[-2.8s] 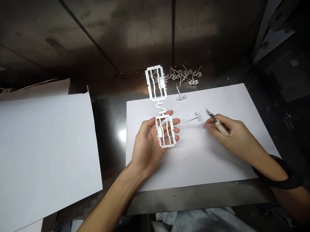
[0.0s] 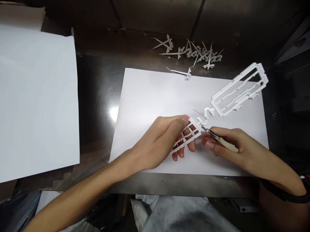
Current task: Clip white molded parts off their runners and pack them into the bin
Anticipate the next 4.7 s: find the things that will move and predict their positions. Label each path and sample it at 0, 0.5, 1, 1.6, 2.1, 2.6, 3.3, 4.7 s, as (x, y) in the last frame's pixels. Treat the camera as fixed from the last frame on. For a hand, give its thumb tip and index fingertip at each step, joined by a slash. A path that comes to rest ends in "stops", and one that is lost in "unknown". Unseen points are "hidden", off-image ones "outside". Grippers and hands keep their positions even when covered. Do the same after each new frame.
cream-handled side cutters: (219, 139) (219, 141) (218, 142) (215, 144) (215, 145) (217, 146) (212, 143) (220, 145)
white molded frame with curved runner: (239, 90) (240, 97) (240, 104) (232, 108) (242, 109) (273, 115) (271, 118) (248, 116)
left hand: (187, 119)/(196, 145) (192, 119)/(197, 145) (200, 143)/(197, 151) (201, 142)/(201, 153) (198, 142)/(193, 153) (195, 145)/(191, 151) (190, 139)/(189, 145) (192, 144)/(175, 150)
right hand: (203, 147)/(206, 150) (205, 152)/(205, 151) (205, 149)/(211, 158) (201, 152)/(200, 161) (203, 152)/(210, 159) (208, 148)/(212, 153) (201, 143)/(216, 151) (204, 149)/(214, 156)

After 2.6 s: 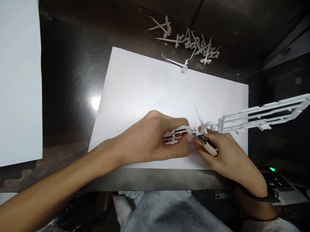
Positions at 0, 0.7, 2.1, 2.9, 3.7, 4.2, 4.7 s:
cream-handled side cutters: (205, 142) (201, 140) (208, 142) (205, 142) (209, 134) (222, 121) (194, 125)
white molded plastic frame: (177, 134) (172, 129) (176, 133) (175, 131) (175, 126) (170, 111) (163, 103)
white molded frame with curved runner: (264, 115) (260, 118) (243, 113) (238, 113) (192, 89) stops
left hand: (186, 141)/(181, 147) (181, 135)/(180, 141) (183, 140)/(165, 145) (182, 143)/(173, 151) (187, 136)/(181, 146) (157, 79)/(190, 86) (150, 73)/(183, 80)
right hand: (197, 145)/(200, 150) (191, 139)/(204, 148) (193, 145)/(202, 153) (188, 146)/(201, 152) (194, 136)/(207, 148) (204, 121)/(205, 127) (194, 125)/(189, 120)

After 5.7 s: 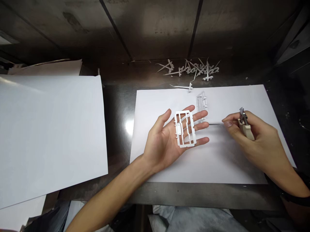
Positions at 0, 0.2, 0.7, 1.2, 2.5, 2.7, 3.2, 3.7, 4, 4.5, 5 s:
white molded plastic frame: (185, 129) (184, 128) (184, 128) (185, 129) (177, 132) (178, 131) (195, 125) (195, 124) (196, 128) (199, 135) (207, 132)
left hand: (173, 109)/(197, 107) (172, 109)/(196, 107) (170, 109)/(192, 106) (172, 108)/(197, 107) (171, 111)/(197, 125) (173, 106)/(191, 123) (183, 114)/(208, 113) (179, 111)/(207, 110) (180, 111)/(209, 114) (184, 114)/(221, 131) (205, 132)/(218, 138)
right hand: (226, 123)/(226, 125) (226, 123)/(228, 126) (226, 125)/(227, 127) (226, 123)/(228, 128) (226, 123)/(226, 128) (225, 124)/(228, 131) (224, 124)/(226, 130) (225, 124)/(226, 128) (225, 124)/(225, 129) stops

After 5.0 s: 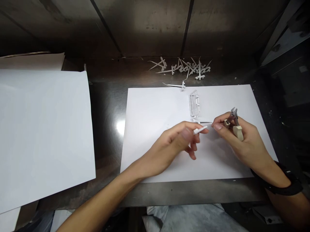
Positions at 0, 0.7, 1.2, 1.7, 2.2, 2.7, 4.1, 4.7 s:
cream-handled side cutters: (236, 124) (232, 129) (237, 116) (239, 115) (239, 115) (213, 125) (257, 105) (249, 109)
white molded plastic frame: (199, 130) (198, 143) (191, 134) (177, 120) (178, 122) (179, 123) hidden hidden
white molded frame with curved runner: (195, 104) (195, 104) (195, 104) (195, 104) (195, 104) (195, 104) (176, 126) (172, 126)
left hand: (197, 131)/(209, 136) (208, 153)/(200, 142) (199, 128)/(199, 126) (158, 101)/(184, 96) (159, 100)/(183, 97) (155, 99)/(184, 97) (178, 111)/(194, 116) (166, 110)/(191, 114)
right hand: (215, 124)/(215, 128) (211, 142)/(212, 148) (214, 126)/(214, 136) (219, 126)/(221, 137) (217, 125)/(216, 135) (214, 128)/(205, 119) (242, 113)/(236, 113) (230, 119)/(229, 128)

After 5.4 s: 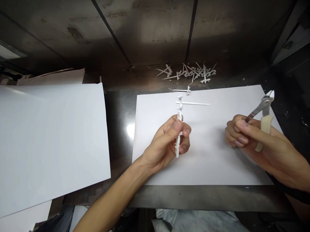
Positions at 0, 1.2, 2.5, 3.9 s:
cream-handled side cutters: (262, 113) (248, 116) (226, 143) (227, 154)
white molded frame with curved runner: (179, 135) (191, 133) (193, 139) (193, 146)
left hand: (184, 119)/(185, 124) (165, 110)/(201, 114) (204, 143)/(201, 147) (207, 151)/(200, 158)
right hand: (235, 121)/(244, 135) (226, 131)/(231, 143) (214, 147)/(221, 153) (215, 161)/(224, 168)

